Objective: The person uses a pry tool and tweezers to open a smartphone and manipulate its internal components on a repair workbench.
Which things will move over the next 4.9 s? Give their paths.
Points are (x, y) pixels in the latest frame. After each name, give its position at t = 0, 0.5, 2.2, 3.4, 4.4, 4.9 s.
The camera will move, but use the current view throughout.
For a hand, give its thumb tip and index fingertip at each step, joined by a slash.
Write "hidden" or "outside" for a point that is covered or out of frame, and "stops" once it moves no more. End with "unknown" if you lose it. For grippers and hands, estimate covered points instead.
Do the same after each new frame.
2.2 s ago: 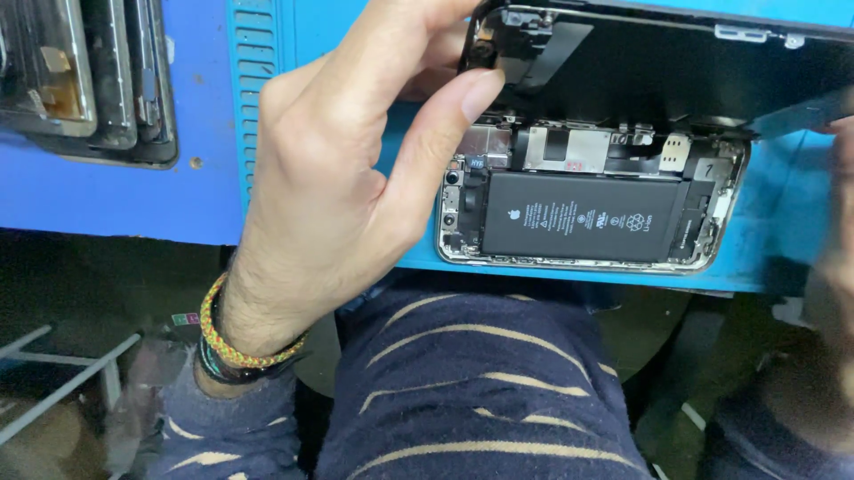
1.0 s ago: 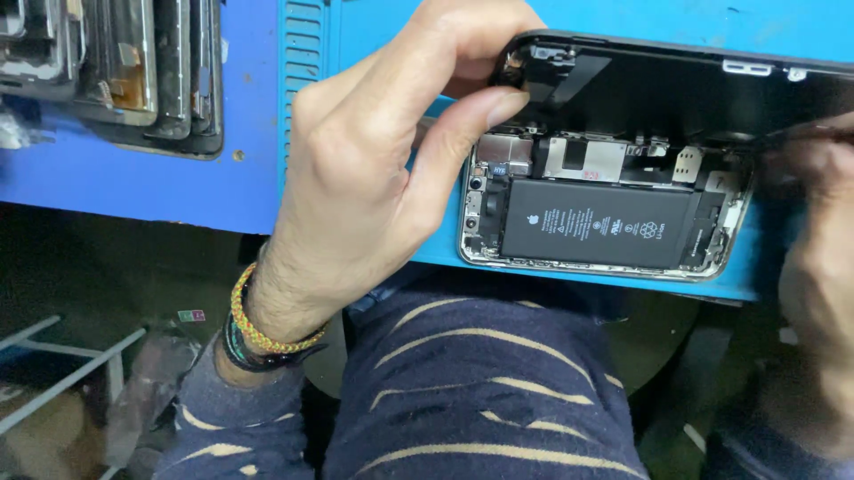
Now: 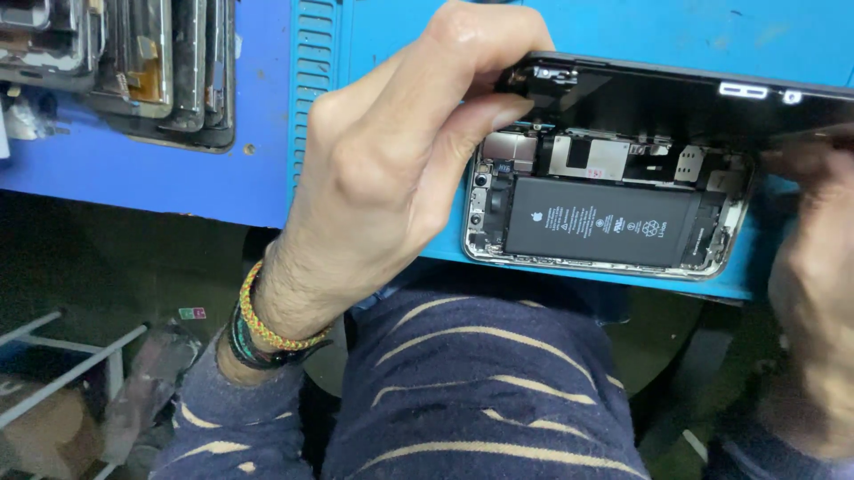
black phone display panel: (683, 100) (664, 108) (712, 81) (698, 68) (707, 74) (701, 70)
left hand: (487, 114)/(508, 70) (507, 124)/(519, 65) (557, 99)/(586, 3) (555, 92)/outside (561, 87)/outside (555, 86)/outside
right hand: (813, 168)/(781, 161) (816, 178)/(779, 171) outside outside outside unknown

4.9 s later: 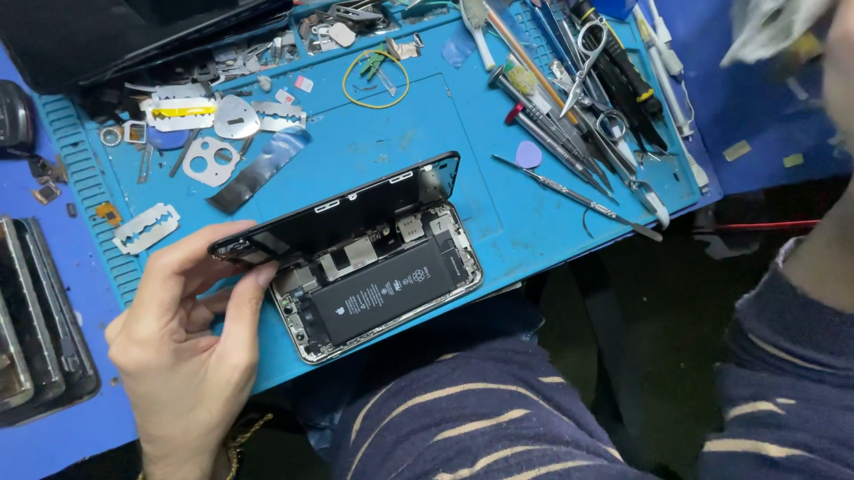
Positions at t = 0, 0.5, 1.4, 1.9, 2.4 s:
black phone display panel: (343, 211) (341, 213) (368, 213) (317, 257) (308, 249)
left hand: (264, 265)/(236, 222) (261, 270)/(233, 226) (281, 269)/(255, 231) (251, 303)/(208, 273) (250, 299)/(207, 271)

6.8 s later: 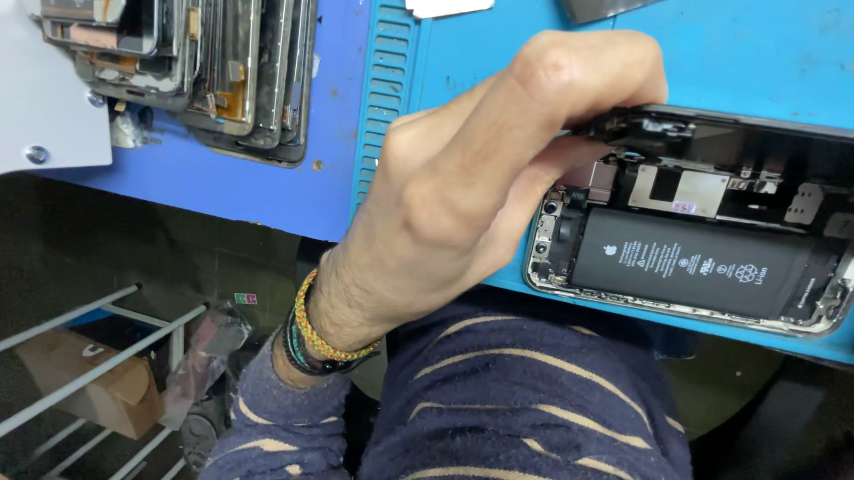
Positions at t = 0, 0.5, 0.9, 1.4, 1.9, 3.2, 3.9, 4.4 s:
black phone display panel: (741, 144) (737, 137) (738, 126) (729, 125) hidden hidden hidden hidden
curved black tweezers: hidden hidden hidden (644, 222) (647, 209) (660, 207) (648, 209) (652, 208)
left hand: (485, 136)/(479, 97) (510, 141)/(517, 93) (536, 120)/(547, 61) (537, 122)/(548, 63) unknown

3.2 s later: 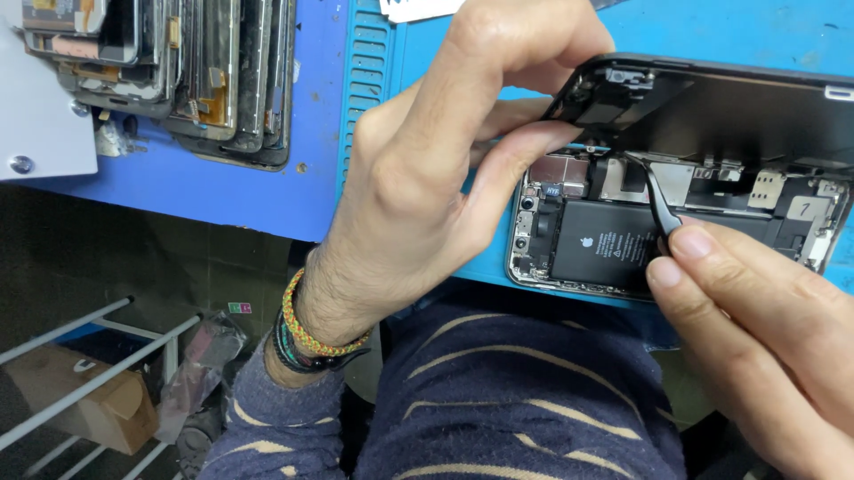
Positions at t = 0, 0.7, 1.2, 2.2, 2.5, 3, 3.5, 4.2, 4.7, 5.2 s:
curved black tweezers: (663, 213) (652, 216) (656, 215) (647, 215) (643, 216) (644, 214) (640, 214) (645, 215) stops
right hand: (681, 309)/(664, 259) (688, 318)/(647, 258) (674, 314)/(650, 263) (678, 312)/(642, 259) (668, 310)/(639, 259) (671, 307)/(649, 262) (658, 303)/(645, 264) (680, 317)/(656, 272) (674, 312)/(655, 268) (687, 313)/(653, 270)

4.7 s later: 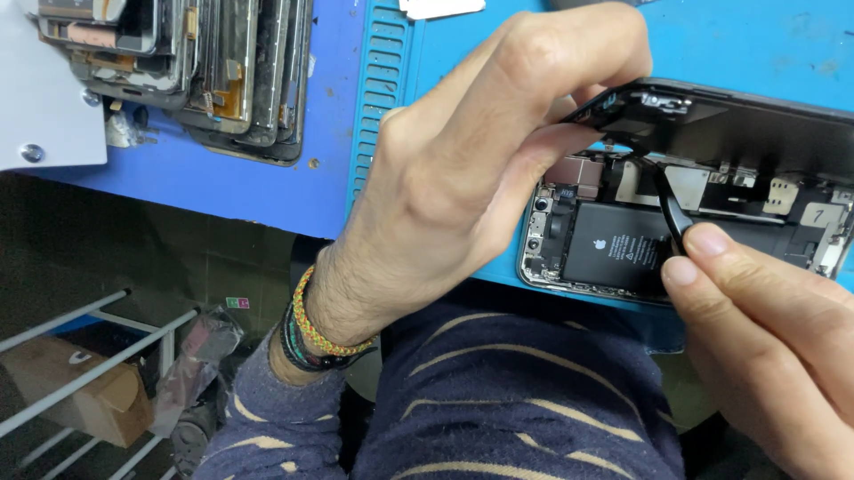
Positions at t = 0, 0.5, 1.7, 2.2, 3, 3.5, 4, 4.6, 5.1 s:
black phone display panel: hidden hidden hidden hidden (741, 194) (736, 191) (740, 186) (722, 180) (722, 162)
curved black tweezers: (674, 213) (679, 213) (684, 214) (672, 215) (667, 242) (679, 237) (676, 229) (671, 257) (693, 227)
right hand: (702, 314)/(686, 269) (716, 315)/(685, 271) (703, 288)/(712, 260) (702, 294)/(697, 255) (692, 300)/(680, 259) (706, 308)/(693, 264) (701, 302)/(684, 254) (691, 323)/(699, 286) (708, 301)/(721, 287)

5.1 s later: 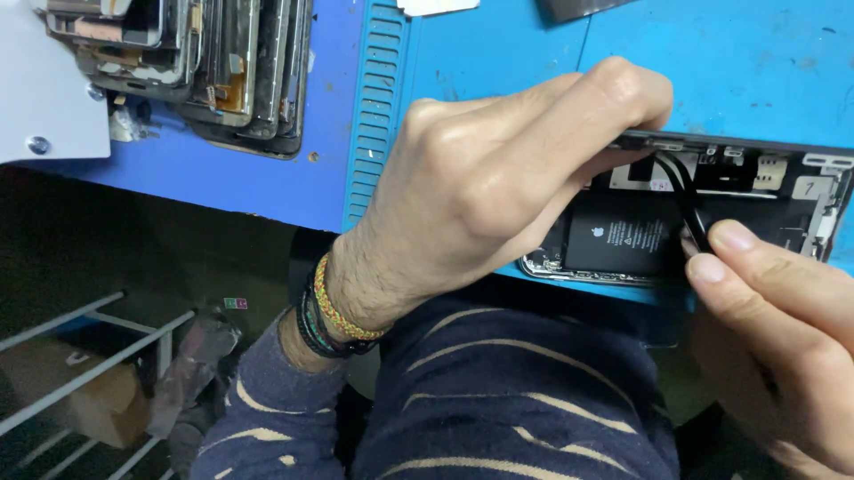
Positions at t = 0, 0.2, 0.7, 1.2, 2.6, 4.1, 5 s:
black phone display panel: (727, 144) (731, 146) (730, 142) (735, 135) (760, 105) (750, 106) (751, 91)
curved black tweezers: (693, 217) (680, 214) (679, 205) (672, 219) (695, 204) (719, 207) (704, 200)
left hand: (595, 150)/(626, 126) (591, 152)/(622, 128) (593, 154)/(628, 123) (600, 152)/(621, 116) (462, 103)/(457, 78) (612, 139)/(643, 46) (550, 111)/(560, 29)
right hand: (707, 290)/(720, 275) (709, 287)/(707, 266) (712, 286)/(691, 250) (691, 309)/(712, 266) (708, 300)/(702, 258) (729, 279)/(739, 275) (720, 303)/(712, 264)

